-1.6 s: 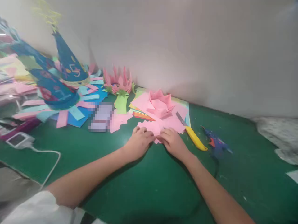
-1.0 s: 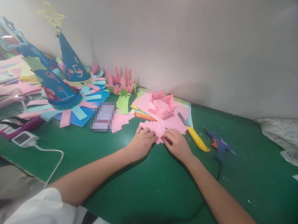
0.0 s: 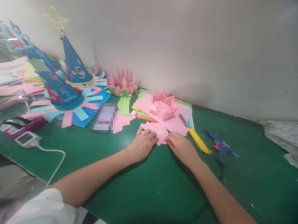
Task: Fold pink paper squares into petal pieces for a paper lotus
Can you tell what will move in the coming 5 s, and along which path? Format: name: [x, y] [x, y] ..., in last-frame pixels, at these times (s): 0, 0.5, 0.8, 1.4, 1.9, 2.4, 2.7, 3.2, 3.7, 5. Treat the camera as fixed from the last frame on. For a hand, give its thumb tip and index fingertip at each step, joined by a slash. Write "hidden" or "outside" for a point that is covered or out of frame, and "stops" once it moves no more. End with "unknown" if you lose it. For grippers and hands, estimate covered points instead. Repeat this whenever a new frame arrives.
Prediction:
left hand: [151, 143]/[157, 141] [150, 141]/[156, 141] [151, 140]/[156, 141] [156, 141]/[157, 145] [158, 142]/[159, 141] [157, 141]/[160, 137] stops
right hand: [167, 138]/[167, 143] [166, 141]/[161, 141] [163, 139]/[159, 139] [163, 141]/[159, 142] [161, 140]/[160, 142] [163, 142]/[160, 143] [162, 141]/[160, 144] [162, 142]/[159, 143] [161, 140]/[162, 144] [161, 139]/[163, 142]

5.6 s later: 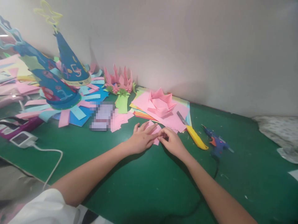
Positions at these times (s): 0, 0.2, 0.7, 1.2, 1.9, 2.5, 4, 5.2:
pink paper petal piece: [157, 137] [157, 137] [156, 136] [158, 139] [159, 135] [160, 137] [167, 128] [162, 127]
stack of small pink paper squares: [151, 127] [151, 127] [151, 127] [151, 127] [151, 127] [151, 127] [157, 139] [157, 147]
left hand: [153, 140]/[161, 135] [152, 140]/[161, 135] [152, 140]/[153, 139] [155, 141]/[155, 143] [162, 139]/[151, 135] [161, 142]/[153, 140] [156, 149]/[160, 142] [152, 150]/[154, 139]
right hand: [160, 137]/[160, 137] [160, 137]/[160, 137] [159, 137]/[157, 136] [159, 138]/[158, 138] [161, 136]/[165, 127] [162, 133]/[161, 135] [165, 128]/[161, 128] [161, 151]/[157, 141]

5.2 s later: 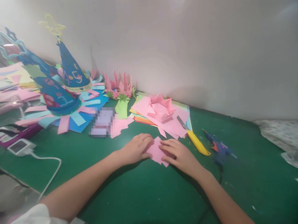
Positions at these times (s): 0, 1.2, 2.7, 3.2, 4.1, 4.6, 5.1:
left hand: [152, 156]/[154, 144] [154, 143]/[153, 142] [162, 148]/[156, 143] [159, 147]/[155, 146] [155, 146]/[159, 148] [154, 148]/[156, 151] [156, 149]/[156, 154]
right hand: [162, 157]/[158, 147] [169, 151]/[159, 147] [163, 145]/[164, 151] [164, 143]/[166, 149] [167, 142]/[168, 145] [163, 143]/[166, 148] [163, 143]/[165, 145]

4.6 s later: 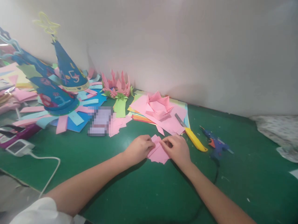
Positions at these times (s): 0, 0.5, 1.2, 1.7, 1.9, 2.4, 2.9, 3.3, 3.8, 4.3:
left hand: [152, 146]/[154, 149] [155, 146]/[154, 151] [152, 145]/[154, 149] [151, 146]/[154, 148] [152, 147]/[155, 149] [154, 160]/[153, 142] [151, 158]/[151, 139] [155, 162]/[155, 140] [148, 145]/[153, 142] [149, 144]/[153, 145]
right hand: [161, 141]/[164, 145] [161, 141]/[163, 143] [154, 148]/[160, 152] [149, 153]/[156, 158] [157, 144]/[163, 150] [158, 146]/[155, 142] [155, 150]/[148, 145] [155, 150]/[152, 150] [159, 146]/[155, 149] [153, 152]/[153, 154]

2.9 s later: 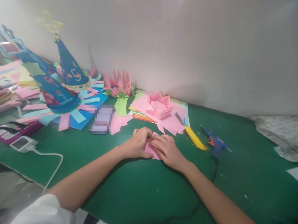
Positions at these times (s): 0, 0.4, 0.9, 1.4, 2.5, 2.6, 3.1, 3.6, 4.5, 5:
left hand: [152, 156]/[152, 138] [156, 160]/[156, 138] [149, 144]/[154, 140] [150, 143]/[153, 143] [148, 146]/[151, 146] [148, 146]/[151, 145] [149, 147]/[151, 145] [149, 147]/[151, 146] [149, 147]/[151, 145] [150, 149]/[152, 146]
right hand: [155, 148]/[149, 144] [155, 148]/[152, 148] [160, 144]/[155, 147] [154, 150]/[154, 152] [154, 148]/[158, 152] stops

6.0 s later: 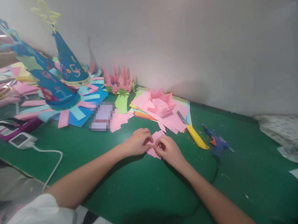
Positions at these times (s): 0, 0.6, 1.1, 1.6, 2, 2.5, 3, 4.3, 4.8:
pink paper square: [154, 143] [154, 144] [156, 146] [158, 148] [159, 148] [162, 147] [158, 149] stops
left hand: [152, 146]/[153, 143] [150, 146]/[152, 143] [152, 145]/[151, 148] [152, 145]/[155, 147] [151, 147]/[152, 151] [150, 139]/[151, 139] [156, 139]/[149, 145] [153, 141]/[151, 142] [153, 147]/[153, 148]
right hand: [155, 145]/[158, 149] [157, 146]/[157, 148] [159, 142]/[153, 137] [163, 140]/[161, 140] [164, 143]/[161, 140] [161, 138]/[162, 141] [157, 137]/[158, 140] [159, 138]/[158, 138] [160, 139]/[157, 142]

